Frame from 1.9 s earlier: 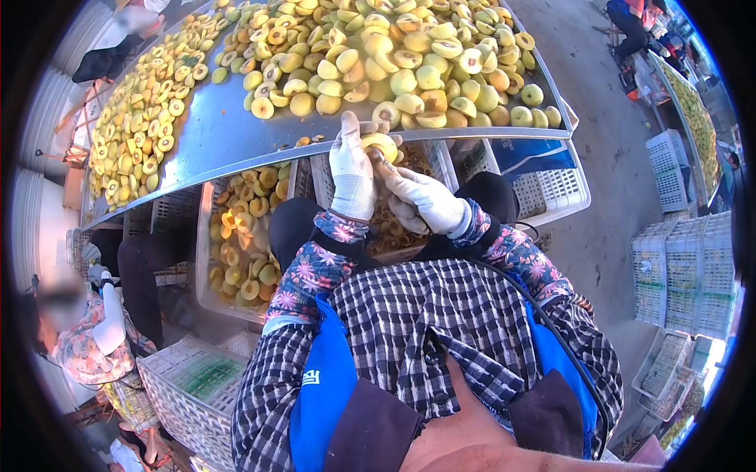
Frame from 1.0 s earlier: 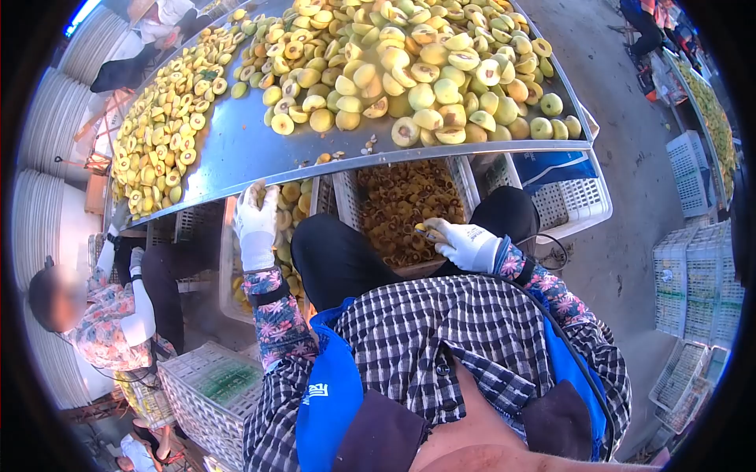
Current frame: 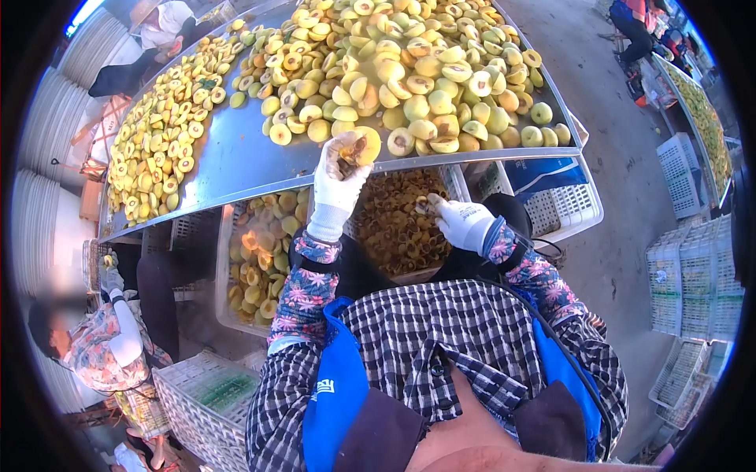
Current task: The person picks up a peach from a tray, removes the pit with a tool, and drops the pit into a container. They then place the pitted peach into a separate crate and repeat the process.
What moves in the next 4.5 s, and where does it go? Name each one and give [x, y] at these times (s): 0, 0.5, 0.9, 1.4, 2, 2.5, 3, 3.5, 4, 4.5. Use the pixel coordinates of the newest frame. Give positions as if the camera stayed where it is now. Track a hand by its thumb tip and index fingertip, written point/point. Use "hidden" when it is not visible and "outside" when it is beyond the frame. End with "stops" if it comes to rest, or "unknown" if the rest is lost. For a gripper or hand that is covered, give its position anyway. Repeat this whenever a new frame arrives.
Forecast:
pitting tool: [426, 205] [422, 200] [425, 182] [384, 177] [387, 192] [392, 197] [393, 204] [397, 211] [428, 235] [444, 233]
yellow peach half: [364, 145] [351, 155] [353, 162] [367, 173] [370, 183] [374, 192] [384, 190] [391, 194] hidden hidden
left hand: [369, 167]/[351, 137] [352, 182]/[332, 135] [336, 182]/[350, 153] [347, 180]/[361, 145] [335, 171]/[363, 164] [328, 175]/[366, 174] [356, 161]/[382, 175] [367, 159]/[384, 177] [257, 193]/[256, 191] [411, 144]/[397, 124]
right hand: [441, 223]/[434, 198] [432, 218]/[423, 193] [426, 200]/[429, 175] [389, 195]/[398, 177] [391, 210]/[400, 191] [399, 216]/[405, 200] [394, 221]/[404, 214] [398, 223]/[405, 222] [436, 249]/[434, 232] [435, 251]/[434, 243]

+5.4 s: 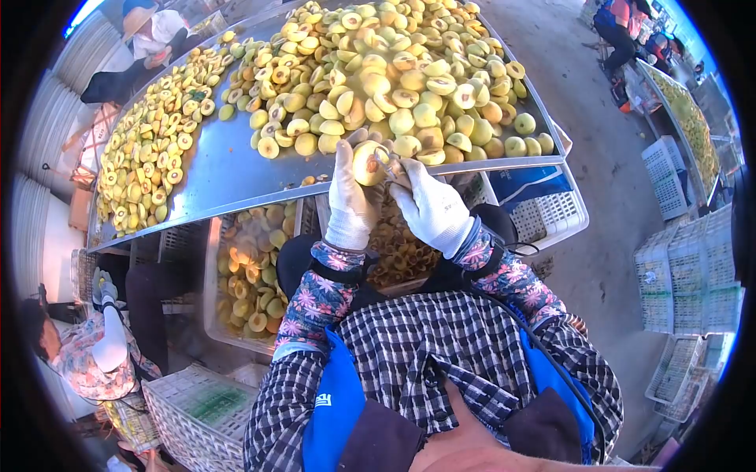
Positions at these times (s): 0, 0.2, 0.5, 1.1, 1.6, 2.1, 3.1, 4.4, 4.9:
pitting tool: [395, 171] [389, 183] [390, 192] [394, 204] [410, 217] [402, 251] [373, 184] [399, 180] [395, 193]
yellow peach half: [370, 163] [371, 167] [373, 179] [381, 185] [341, 191] hidden hidden hidden hidden
left hand: [333, 144]/[361, 136] [340, 152]/[360, 143] [348, 157]/[365, 156] [377, 166]/[379, 163] [324, 172]/[331, 169] [318, 151]/[298, 138] [322, 157]/[349, 147] [328, 155]/[350, 143] [340, 156]/[351, 143]
right hand: [396, 191]/[405, 167] [388, 202]/[397, 179] [394, 215]/[401, 189] [395, 216]/[399, 218] [414, 230]/[400, 236] [408, 267]/[402, 244] [374, 203]/[381, 178] [397, 198]/[403, 177] [402, 215]/[407, 193]

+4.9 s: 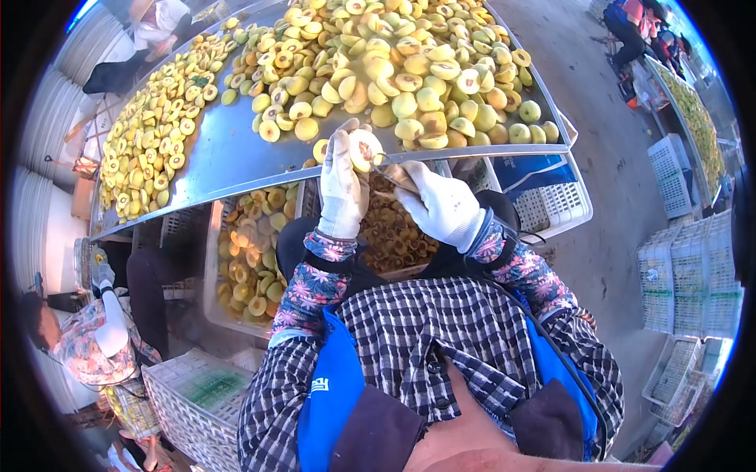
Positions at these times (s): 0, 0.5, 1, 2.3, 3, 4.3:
pitting tool: [396, 175] [409, 152] [393, 177] [402, 192] [399, 191] [418, 230]
yellow peach half: [363, 150] [384, 157] [376, 163] [393, 177] [394, 174] hidden
left hand: [340, 137]/[352, 124] [354, 150]/[379, 125] [336, 142]/[367, 142] [382, 147]/[394, 166] [375, 140]/[392, 157] [291, 163]/[276, 158]
right hand: [402, 197]/[409, 175] [408, 173]/[411, 148] [394, 197]/[403, 176] [397, 213]/[406, 203] [406, 194]/[396, 205] [428, 243]/[423, 224]

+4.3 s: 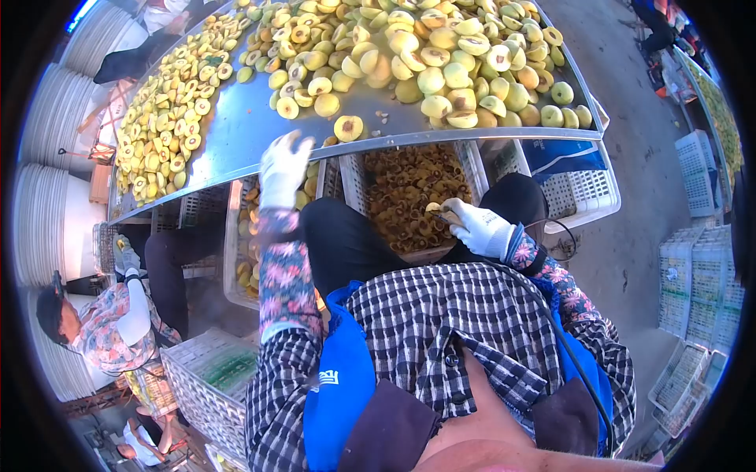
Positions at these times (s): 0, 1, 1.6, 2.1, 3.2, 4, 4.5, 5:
pitting tool: [444, 214] [417, 143] [418, 159] [430, 165] [415, 183] [460, 200] [472, 205] [457, 155]
yellow peach half: [347, 127] [400, 133] [409, 146] [421, 147] [382, 154] hidden hidden hidden
yellow peach half: [435, 106] [435, 106] [435, 106] [435, 106] [435, 106] [435, 106] [441, 106] [410, 117]
left hand: [310, 141]/[295, 136] [362, 108]/[392, 107] [394, 113]/[412, 125] [410, 117]/[424, 129] [356, 122]/[382, 131] [380, 122]/[355, 114] [448, 112]/[430, 85] [385, 90]/[417, 97]
right hand: [454, 228]/[449, 208] [420, 163]/[429, 140] [419, 175]/[416, 168] [430, 170]/[423, 180] [420, 202]/[429, 189] [464, 212]/[473, 202] [473, 217]/[483, 207] [457, 173]/[465, 157]

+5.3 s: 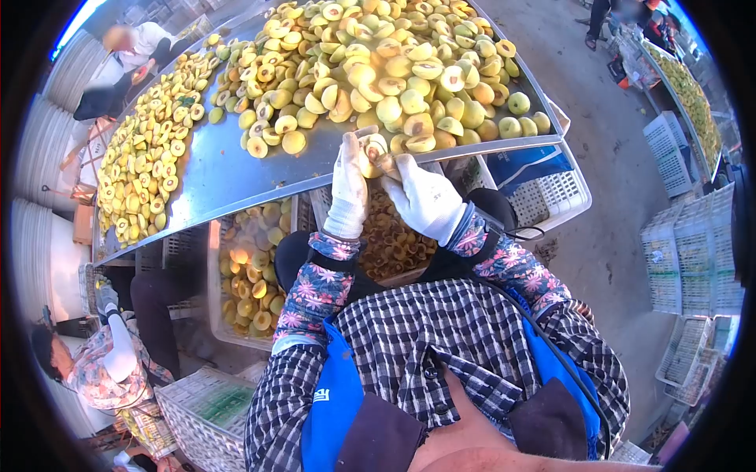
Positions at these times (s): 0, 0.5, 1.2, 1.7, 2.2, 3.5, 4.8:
pitting tool: [385, 164] [390, 179] [388, 191] [415, 236] [419, 239] [373, 183] [422, 226]
yellow peach half: [372, 153] [375, 167] [385, 174] hidden hidden hidden hidden
yellow peach half: hidden [401, 144] [401, 144] [401, 144] [399, 140] [346, 175] hidden
left hand: [343, 134]/[373, 133] [345, 145]/[376, 144] [358, 144]/[385, 153] [281, 190]/[266, 182] [402, 145]/[385, 137] [307, 160]/[347, 151] [294, 192]/[281, 181]
right hand: [388, 185]/[399, 165] [393, 197]/[401, 189] [397, 194]/[389, 218] [420, 248]/[413, 226] [422, 254]/[419, 229] [376, 200]/[384, 190] [429, 239]/[439, 235]

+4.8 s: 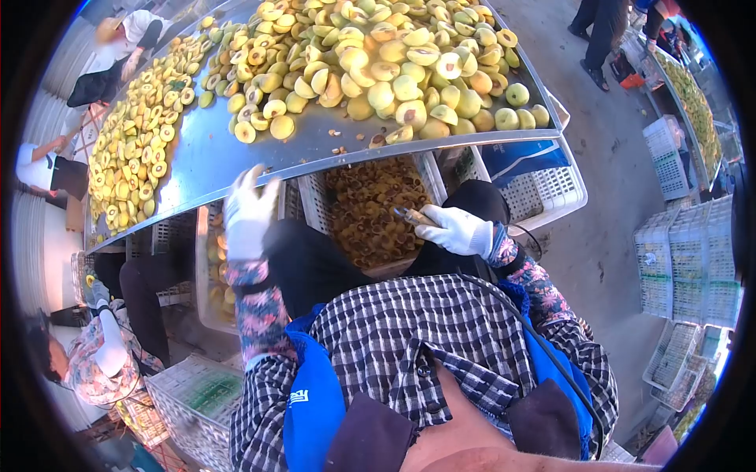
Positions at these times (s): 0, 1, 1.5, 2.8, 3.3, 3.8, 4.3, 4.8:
pitting tool: [412, 217] [383, 163] [373, 178] [390, 229] [400, 233] [399, 238] [406, 218] [405, 224]
yellow peach half: [399, 135] [347, 148] [357, 161] [279, 186] hidden hidden hidden hidden
left hand: [280, 179]/[267, 168] [315, 129]/[346, 117] [324, 139]/[361, 140] [283, 170]/[278, 161] [365, 127]/[339, 122] [400, 140]/[377, 140] [377, 184]/[376, 179] [414, 114]/[429, 100]
right hand: [419, 232]/[429, 228] [388, 188]/[394, 164] [379, 199]/[386, 180] [398, 244]/[393, 234] [406, 255]/[393, 234] [404, 258]/[386, 240] [418, 241]/[404, 223] [412, 244]/[399, 221]

